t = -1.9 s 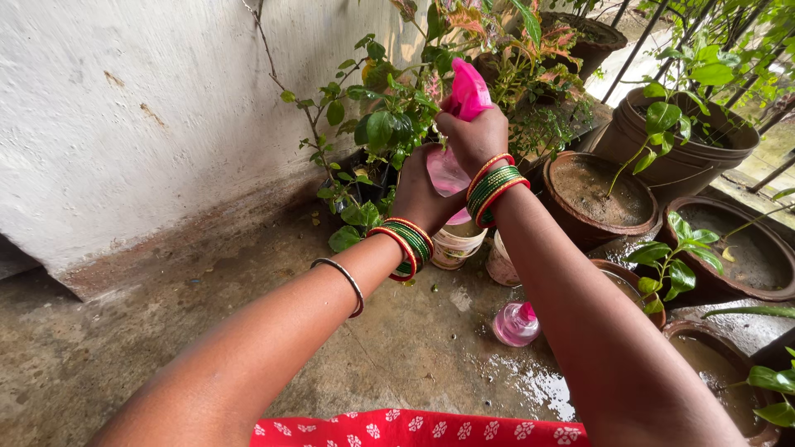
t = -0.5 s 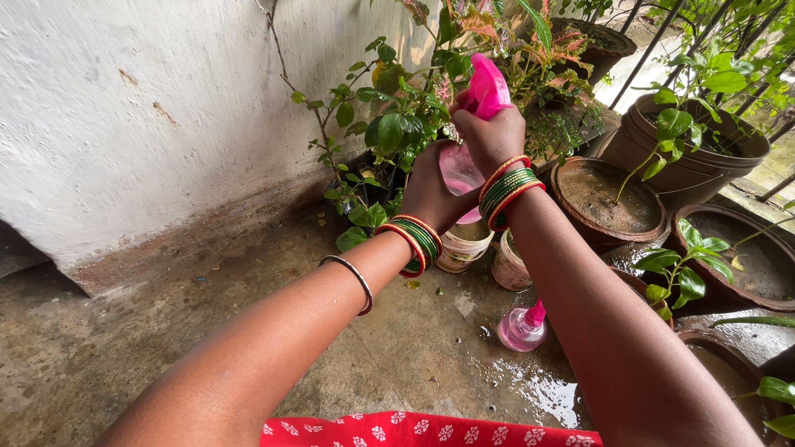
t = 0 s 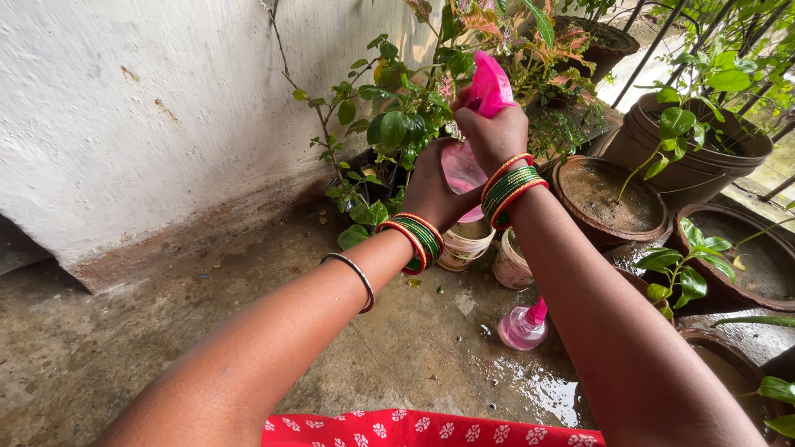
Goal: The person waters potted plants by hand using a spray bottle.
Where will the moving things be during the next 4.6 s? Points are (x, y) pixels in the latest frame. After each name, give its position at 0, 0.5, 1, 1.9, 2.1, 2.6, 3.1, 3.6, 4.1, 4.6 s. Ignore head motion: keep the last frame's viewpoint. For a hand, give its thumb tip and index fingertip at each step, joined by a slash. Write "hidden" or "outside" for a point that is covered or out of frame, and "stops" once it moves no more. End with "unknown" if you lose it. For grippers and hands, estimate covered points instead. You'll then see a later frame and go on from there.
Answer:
pink trigger spray bottle: (476, 137) (475, 140) (469, 138) (462, 127) (476, 124) (533, 151) (531, 206) (526, 216) (537, 178) (553, 176)
left hand: (496, 190)/(452, 138) (495, 193)/(451, 138) (491, 189)/(445, 137) (480, 187)/(433, 126) (492, 183)/(443, 119) (542, 201)/(507, 158) (544, 225)/(498, 218) (542, 235)/(502, 226) (545, 218)/(509, 176) (559, 217)/(520, 171)
right hand: (460, 112)/(458, 100) (458, 116)/(460, 110) (451, 114)/(450, 106) (448, 99)/(451, 89) (468, 91)/(471, 72) (528, 115)/(526, 110) (520, 192)/(519, 196) (515, 194)/(513, 202) (534, 151)/(536, 146) (551, 144)/(550, 137)

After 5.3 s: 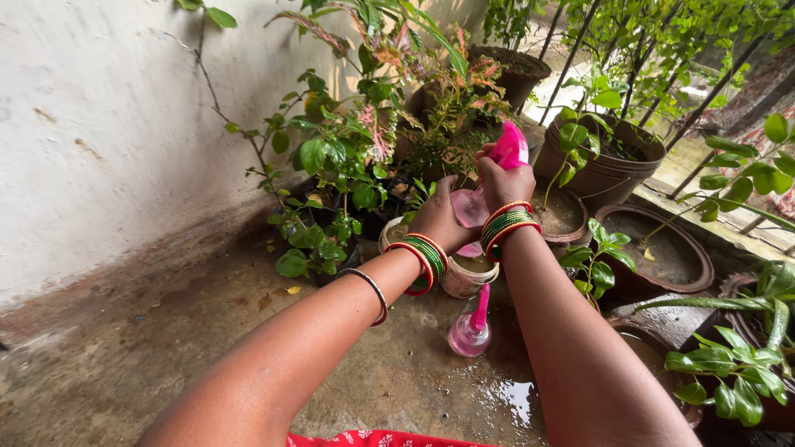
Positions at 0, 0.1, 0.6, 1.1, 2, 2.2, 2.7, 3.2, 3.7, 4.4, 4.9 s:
pink trigger spray bottle: (486, 189) (491, 190) (508, 203) (505, 208) (488, 237) (499, 265) (515, 259) (496, 202) (481, 194) (473, 193) (469, 192)
left hand: (492, 230)/(450, 174) (497, 234)/(455, 176) (518, 242)/(481, 191) (513, 245)/(484, 204) (495, 256)/(469, 237) (507, 278)/(489, 283) (530, 286)/(507, 276) (505, 242)/(479, 203) (488, 241)/(460, 191) (484, 237)/(455, 190) (483, 237)/(453, 191)
right hand: (481, 158)/(482, 150) (487, 161)/(490, 151) (508, 173)/(509, 164) (502, 179)/(503, 173) (488, 209)/(490, 213) (494, 244)/(494, 245) (507, 239)/(508, 243) (492, 171)/(495, 168) (476, 162)/(478, 158) (468, 161)/(471, 158) (461, 161)/(466, 157)

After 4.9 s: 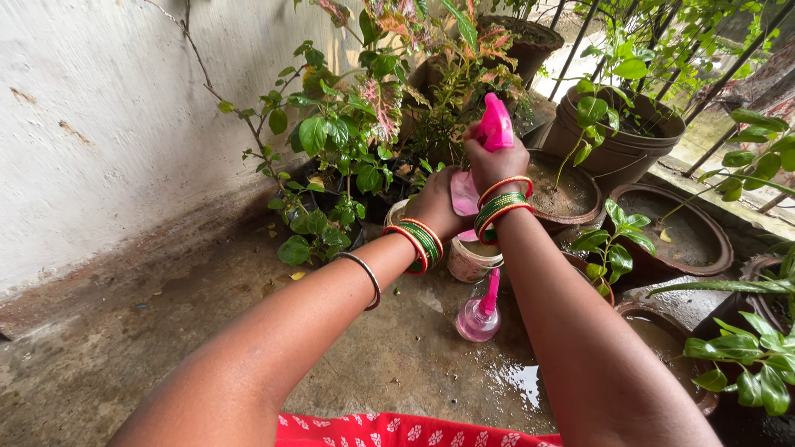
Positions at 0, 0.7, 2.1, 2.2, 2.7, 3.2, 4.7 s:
pink trigger spray bottle: (477, 169) (470, 151) (470, 149) (470, 149) (473, 152) (478, 153) (488, 152)
left hand: (491, 216)/(460, 167) (481, 202)/(441, 144) (487, 204)/(447, 152) (488, 204)/(445, 154) (487, 208)/(445, 157) (493, 207)/(451, 156) (502, 204)/(463, 153)
right hand: (468, 135)/(473, 131) (465, 115)/(468, 108) (464, 118)/(461, 106) (463, 118)/(463, 113) (463, 120)/(463, 114) (472, 121)/(470, 110) (479, 132)/(480, 121)

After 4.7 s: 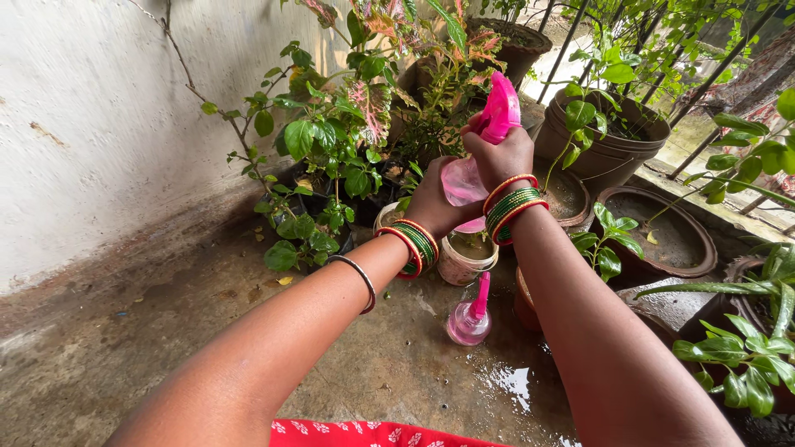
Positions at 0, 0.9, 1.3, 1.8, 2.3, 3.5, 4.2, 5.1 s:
pink trigger spray bottle: (478, 156) (465, 157) (460, 154) (456, 156) (454, 157) (453, 158) (416, 153) (400, 149)
left hand: (493, 208)/(453, 157) (484, 205)/(446, 161) (478, 204)/(440, 158) (473, 206)/(430, 157) (474, 207)/(433, 159) (473, 208)/(433, 160) (445, 199)/(411, 162) (428, 198)/(389, 155)
right hand: (469, 136)/(470, 125) (452, 135)/(456, 109) (446, 135)/(449, 115) (441, 137)/(444, 114) (440, 138)/(445, 114) (437, 142)/(439, 122) (395, 135)/(398, 119) (385, 130)/(384, 119)

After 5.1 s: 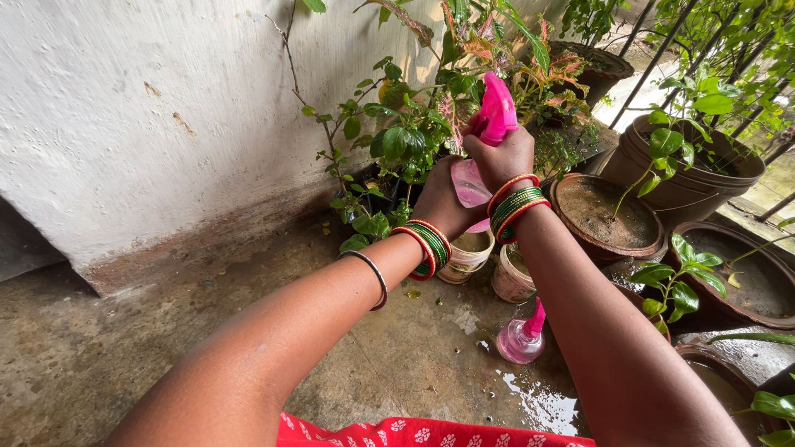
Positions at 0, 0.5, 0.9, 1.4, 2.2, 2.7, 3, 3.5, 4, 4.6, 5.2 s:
pink trigger spray bottle: (481, 156) (484, 157) (492, 161) (524, 171) (542, 215) (539, 206) (538, 196) (526, 185) stops
left hand: (503, 205)/(469, 162) (504, 207)/(463, 157) (513, 210)/(473, 166) (541, 216)/(507, 176) (559, 255)/(530, 218) (553, 247)/(520, 207) (551, 240)/(520, 194) (538, 231)/(502, 180) stops
right hand: (469, 138)/(469, 128) (472, 140)/(472, 131) (480, 144)/(481, 135) (514, 150)/(515, 141) (533, 194)/(535, 191) (530, 185)/(531, 175) (528, 174)/(532, 170) (517, 164)/(519, 150) (509, 167)/(514, 147) (513, 165)/(512, 154) (512, 167)/(510, 159)

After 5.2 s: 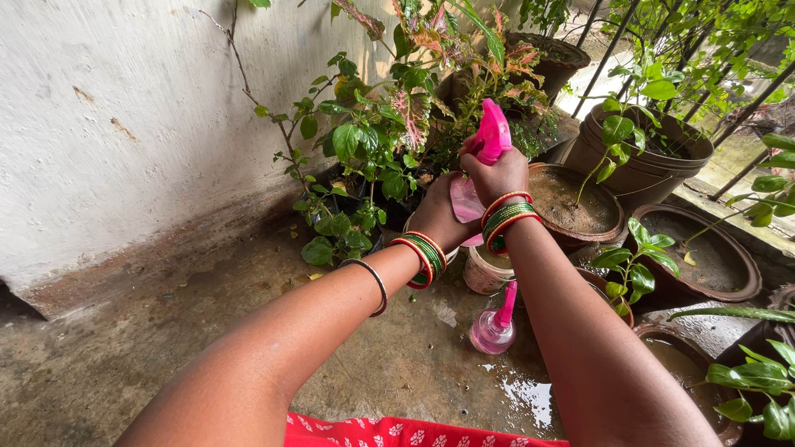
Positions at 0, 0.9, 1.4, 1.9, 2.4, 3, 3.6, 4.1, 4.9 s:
pink trigger spray bottle: (477, 175) (502, 178) (532, 198) (531, 239) (530, 253) (522, 226) (494, 188) (469, 168) (436, 169)
left hand: (494, 223)/(455, 170) (515, 225)/(479, 171) (538, 241)/(513, 204) (540, 268)/(516, 251) (538, 278)/(502, 275) (539, 261)/(520, 245) (502, 235)/(475, 195) (486, 219)/(443, 163) (458, 218)/(418, 171)
right hand: (467, 159)/(466, 150) (495, 156)/(498, 149) (530, 174)/(530, 170) (531, 219)/(532, 227) (527, 234)/(532, 243) (519, 201)/(523, 195) (491, 165)/(495, 160) (462, 147)/(465, 139) (423, 150)/(426, 142)

